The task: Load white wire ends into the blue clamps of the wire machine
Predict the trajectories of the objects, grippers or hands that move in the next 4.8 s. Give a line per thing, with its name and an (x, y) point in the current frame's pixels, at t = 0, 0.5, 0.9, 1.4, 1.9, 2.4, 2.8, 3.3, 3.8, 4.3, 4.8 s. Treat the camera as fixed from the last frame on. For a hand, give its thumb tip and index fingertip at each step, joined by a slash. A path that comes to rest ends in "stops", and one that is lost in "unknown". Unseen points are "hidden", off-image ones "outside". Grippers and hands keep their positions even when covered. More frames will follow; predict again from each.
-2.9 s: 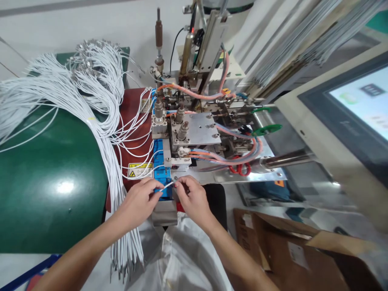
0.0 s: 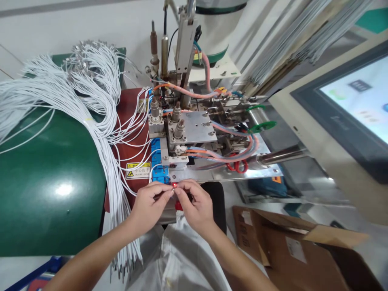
white wire: (170, 189) (168, 187) (168, 189) (168, 188) (166, 187) (168, 193) (166, 187) (166, 190) (164, 186) (165, 188) (162, 182)
left hand: (171, 191)/(176, 192) (167, 189)/(169, 192) (168, 192)/(172, 195) (167, 191)/(170, 195) (165, 189)/(169, 192) (165, 195)/(172, 196) (164, 189)/(167, 191) (162, 193)/(167, 194) (166, 189)/(163, 187) (166, 190)/(167, 184) (155, 184)/(160, 184)
right hand: (178, 188)/(176, 192) (178, 188)/(176, 193) (176, 187)/(174, 191) (176, 186)/(173, 191) (174, 187)/(171, 190) (175, 191)/(174, 195) (173, 187)/(172, 192) (172, 189)/(171, 193) (169, 187)/(169, 193) (173, 186)/(172, 191) (174, 182)/(173, 186)

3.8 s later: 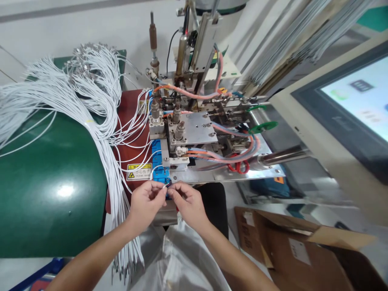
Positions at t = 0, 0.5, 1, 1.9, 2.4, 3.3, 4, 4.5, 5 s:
white wire: (165, 187) (166, 189) (163, 183) (164, 184) (157, 167) stops
white wire: hidden hidden hidden hidden hidden (175, 196) (173, 191) (170, 189) (170, 190)
left hand: (166, 190)/(164, 189) (167, 191)/(168, 185) (156, 185)/(161, 185) (155, 188)/(161, 186) (143, 221)/(146, 219) (168, 198)/(172, 192) (173, 193)/(176, 193) (169, 192)/(171, 191) (167, 192)/(171, 192)
right hand: (170, 188)/(170, 194) (174, 187)/(173, 192) (175, 183)/(174, 187) (174, 177)/(177, 189) (193, 172)/(189, 183) (189, 193)/(182, 194) (181, 189)/(179, 192) (177, 188)/(174, 193) (177, 188)/(177, 194)

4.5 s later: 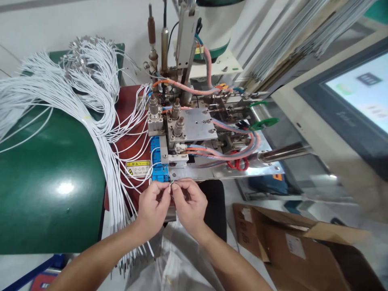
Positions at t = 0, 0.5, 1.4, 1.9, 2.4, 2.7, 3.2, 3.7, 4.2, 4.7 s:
white wire: (169, 186) (168, 187) (166, 184) (162, 181) (162, 180) (162, 180) (155, 164) stops
white wire: hidden hidden hidden hidden hidden hidden (145, 218) (173, 191) stops
left hand: (167, 189)/(170, 189) (166, 190)/(170, 189) (167, 186)/(170, 179) (154, 183)/(158, 184) (154, 182)/(158, 185) (152, 186)/(158, 183) (146, 228)/(145, 232) (169, 194)/(172, 188) (170, 191)/(174, 181) (168, 192)/(173, 188)
right hand: (175, 185)/(173, 190) (176, 185)/(176, 191) (175, 183)/(173, 187) (175, 181)/(173, 184) (172, 174)/(173, 184) (176, 172)/(177, 183) (197, 171)/(191, 183) (186, 189)/(182, 189) (183, 188)/(180, 186) (181, 186)/(179, 189)

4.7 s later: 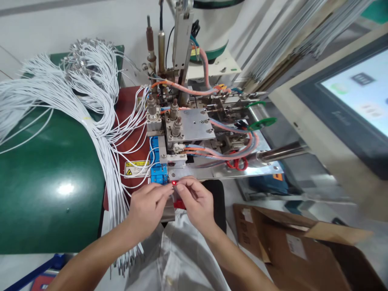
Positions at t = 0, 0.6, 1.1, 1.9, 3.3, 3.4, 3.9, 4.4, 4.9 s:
white wire: (170, 188) (169, 188) (168, 186) (167, 185) (161, 180) (161, 180) (161, 180) (154, 164) (154, 164)
white wire: hidden hidden hidden hidden hidden hidden hidden (135, 217) (166, 212)
left hand: (167, 191)/(171, 187) (169, 191)/(173, 192) (167, 189)/(170, 189) (165, 188)/(168, 188) (152, 182)/(157, 182) (151, 182)/(156, 182) (150, 185)/(155, 185) (141, 227)/(138, 227) (156, 210)/(156, 211)
right hand: (179, 185)/(177, 189) (176, 185)/(175, 190) (174, 186)/(174, 190) (174, 184)/(172, 185) (174, 180)/(172, 184) (174, 179)/(172, 184) (172, 173)/(174, 184) (191, 169)/(187, 181) (195, 181)/(183, 191)

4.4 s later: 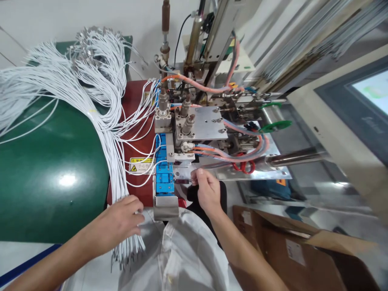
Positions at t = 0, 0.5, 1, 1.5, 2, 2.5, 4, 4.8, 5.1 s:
white wire: (139, 213) (172, 212) (180, 188) (176, 188) (174, 185) (173, 193) (167, 178) (167, 178) (161, 163)
left hand: (144, 224)/(142, 224) (162, 208)/(161, 209) (176, 193)/(182, 185) (174, 189)/(178, 190) (173, 187)/(174, 188) (170, 195)/(175, 201) (158, 180)/(163, 182) (156, 183)/(163, 180) (153, 177)/(160, 170)
right hand: (199, 169)/(193, 181) (204, 181)/(190, 191) (192, 186)/(186, 186) (184, 187)/(181, 189) (182, 186)/(179, 189) (178, 192)/(178, 199) (179, 179)/(177, 183) (180, 172)/(182, 184) (188, 171)/(185, 180)

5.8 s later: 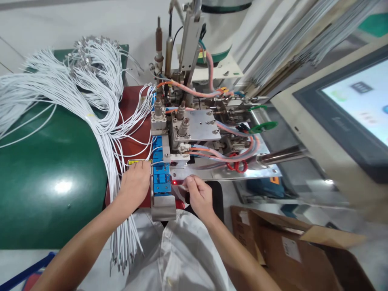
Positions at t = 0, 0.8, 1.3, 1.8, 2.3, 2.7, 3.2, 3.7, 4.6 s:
white wire: hidden hidden hidden hidden hidden hidden (178, 197) (175, 194) (171, 186)
right hand: (189, 177)/(185, 189) (204, 186)/(199, 198) (202, 187)/(197, 199) (197, 189)/(193, 200) (198, 192)/(194, 203) (198, 191)/(192, 201) (188, 196)/(183, 194) (183, 191)/(177, 193) (178, 186)/(176, 188)

